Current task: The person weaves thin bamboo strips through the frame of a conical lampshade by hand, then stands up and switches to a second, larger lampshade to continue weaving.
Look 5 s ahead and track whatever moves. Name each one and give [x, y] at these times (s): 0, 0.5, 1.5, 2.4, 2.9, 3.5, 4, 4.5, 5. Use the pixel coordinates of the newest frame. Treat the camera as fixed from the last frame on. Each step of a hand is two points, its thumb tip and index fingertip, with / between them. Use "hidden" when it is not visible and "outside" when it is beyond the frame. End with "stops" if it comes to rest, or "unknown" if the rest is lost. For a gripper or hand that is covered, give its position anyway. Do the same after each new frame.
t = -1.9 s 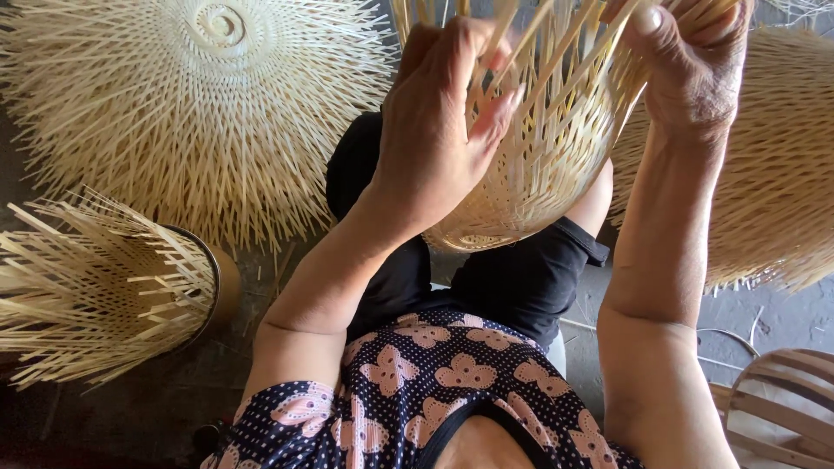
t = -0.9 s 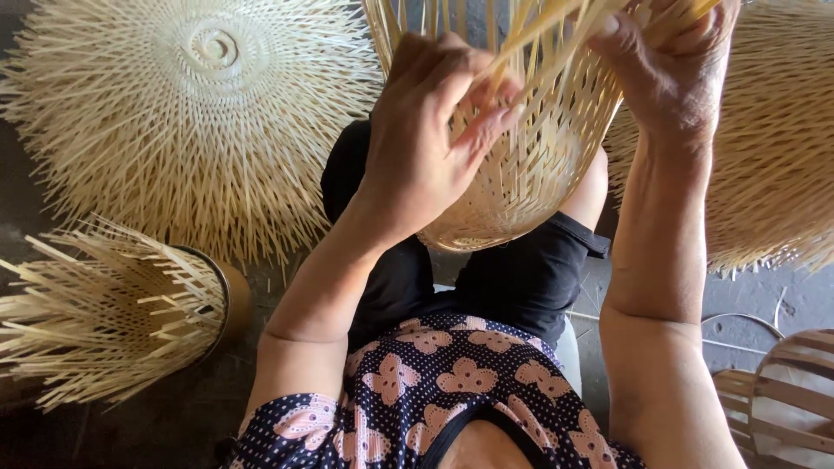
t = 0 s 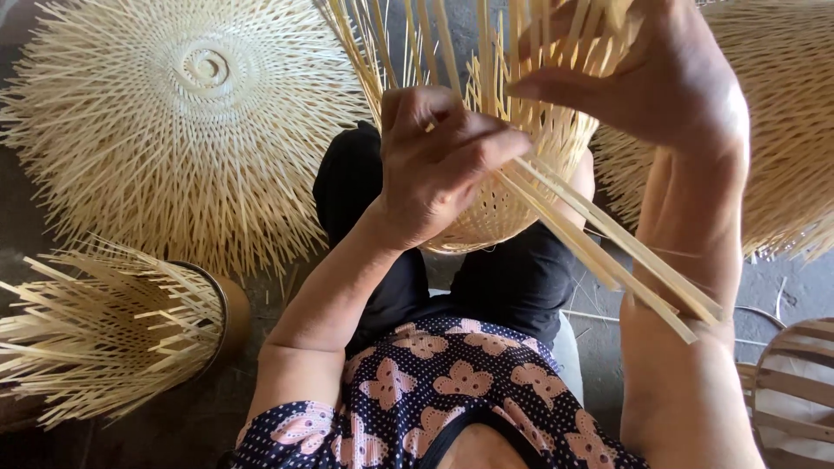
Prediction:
small woven bamboo lampshade: [498, 134] [491, 138] [495, 141] [483, 136] [484, 135] [484, 130] [478, 134] [480, 127] [491, 115]
left hand: [518, 138]/[519, 140] [516, 127]/[502, 99] [506, 145]/[507, 141] [515, 144]/[516, 137] [497, 133]/[489, 132] [506, 129]/[498, 130] [493, 114]/[471, 106] [488, 94]/[484, 88] [504, 118]/[500, 106]
right hand: [544, 88]/[556, 46] [579, 57]/[592, 39] [515, 83]/[536, 14] [521, 92]/[532, 66] [532, 84]/[559, 46] [528, 59]/[543, 17] [523, 90]/[531, 63] outside [559, 41]/[582, 17]

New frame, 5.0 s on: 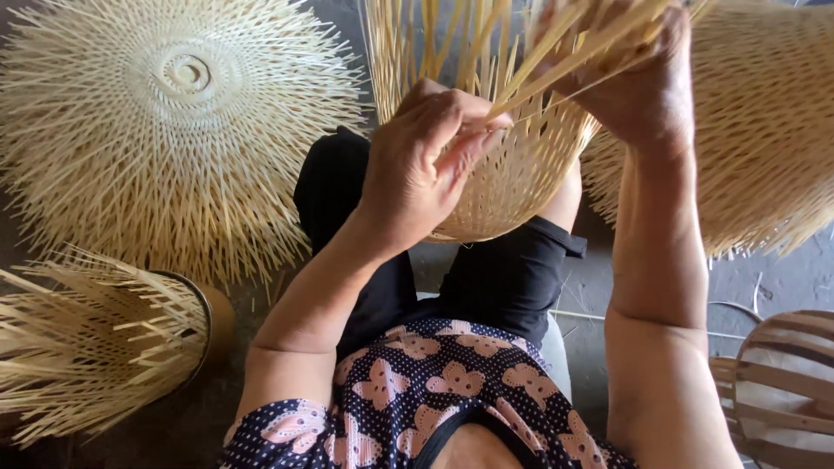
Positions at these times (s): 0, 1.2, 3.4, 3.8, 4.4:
small woven bamboo lampshade: [485, 130] [474, 139] hidden [490, 164] [497, 156]
right hand: [547, 61]/[568, 39] [541, 98]/[566, 60] unknown

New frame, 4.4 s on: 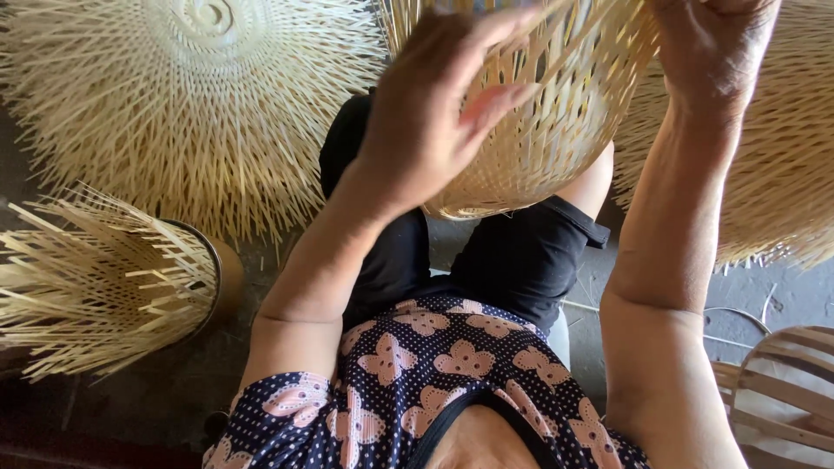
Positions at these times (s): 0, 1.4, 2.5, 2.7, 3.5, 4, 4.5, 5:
small woven bamboo lampshade: [525, 104] [505, 93] [497, 84] [501, 81] [500, 76] [514, 81] [505, 91] [524, 84]
left hand: [528, 80]/[514, 22] [539, 98]/[537, 105] [530, 107]/[531, 101] [535, 109]/[533, 104] [553, 77]/[558, 58] [548, 110]/[546, 89] [541, 100]/[533, 89] [468, 49]/outside
right hand: outside/[680, 35] [558, 41]/outside [559, 14]/outside unknown

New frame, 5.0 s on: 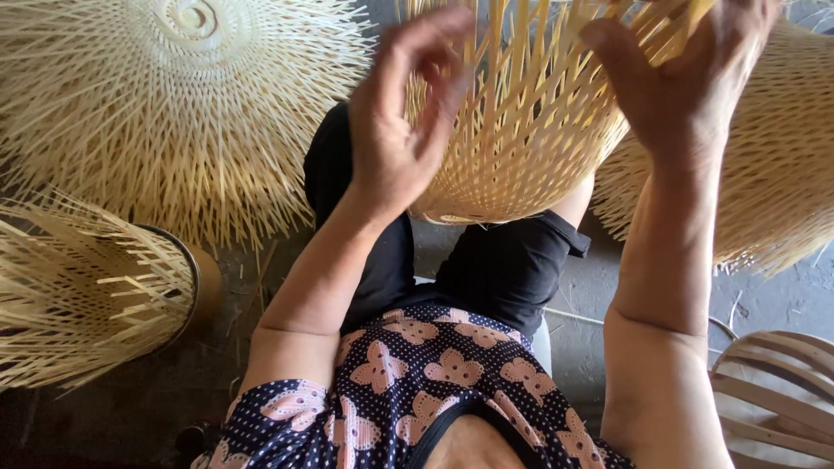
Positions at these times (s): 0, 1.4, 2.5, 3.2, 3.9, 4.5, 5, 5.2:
small woven bamboo lampshade: [521, 107] [525, 124] [526, 126] [524, 127] [519, 125] [515, 117] [507, 117] [506, 110]
left hand: [470, 73]/[464, 25] [519, 90]/[506, 41] [547, 94]/[531, 47] [538, 104]/[528, 49] [540, 123]/[527, 104] [552, 134]/[554, 134] [542, 125]/[543, 106] [544, 113]/[533, 77]
right hand: [606, 36]/outside [677, 19]/[696, 28] [679, 25]/[679, 26] [662, 29]/[676, 29] [650, 30]/[690, 40] [602, 61]/[608, 7] [583, 89]/[600, 58] [603, 82]/[637, 29]

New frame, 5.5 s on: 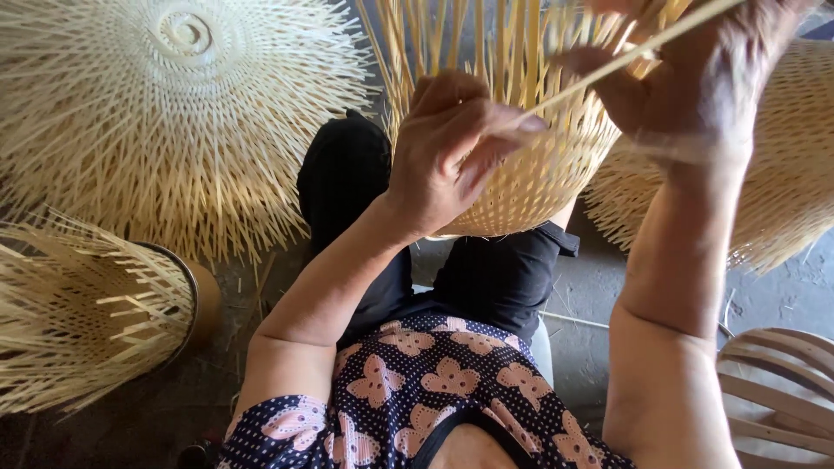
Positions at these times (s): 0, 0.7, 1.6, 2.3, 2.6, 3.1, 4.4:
small woven bamboo lampshade: [504, 124] [500, 127] [523, 129] [515, 137] [509, 136] [510, 133] [490, 128]
left hand: [532, 140]/[531, 129] [534, 125]/[520, 95] [488, 101]/[465, 32] [506, 141]/[498, 89] [508, 166]/[493, 126] [507, 154]/[481, 86] [519, 129]/[506, 119]
right hand: [576, 69]/[611, 24] [560, 102]/[579, 64] [640, 15]/[647, 46] [637, 38]/[666, 63] [636, 38]/[658, 59] [628, 39]/[661, 30] [536, 76]/[550, 61]

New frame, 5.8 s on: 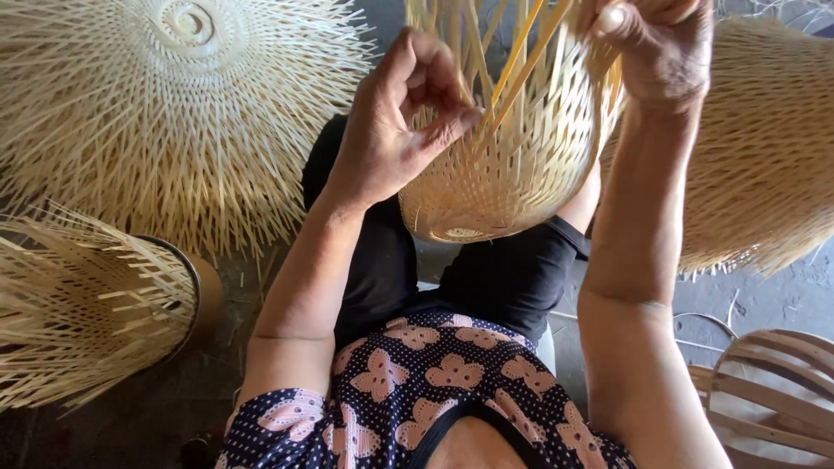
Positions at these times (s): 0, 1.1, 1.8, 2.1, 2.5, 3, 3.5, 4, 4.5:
small woven bamboo lampshade: [508, 130] [500, 123] [502, 123] [500, 123] [496, 125] stops
left hand: [482, 111]/[459, 84] [508, 128]/[498, 123] [510, 136]/[503, 137] [510, 136]/[504, 137] [508, 131]/[499, 134] [509, 143]/[505, 141] [516, 153]/[500, 113] [514, 137]/[503, 122] [515, 104]/[503, 94]
right hand: [606, 28]/[597, 33] [575, 60]/[578, 17] [537, 81]/[562, 16] [518, 99]/[534, 49] [522, 102]/[545, 64] [513, 100]/[552, 69] [545, 120]/[564, 80] [587, 37]/[606, 12] [575, 42]/[603, 16]

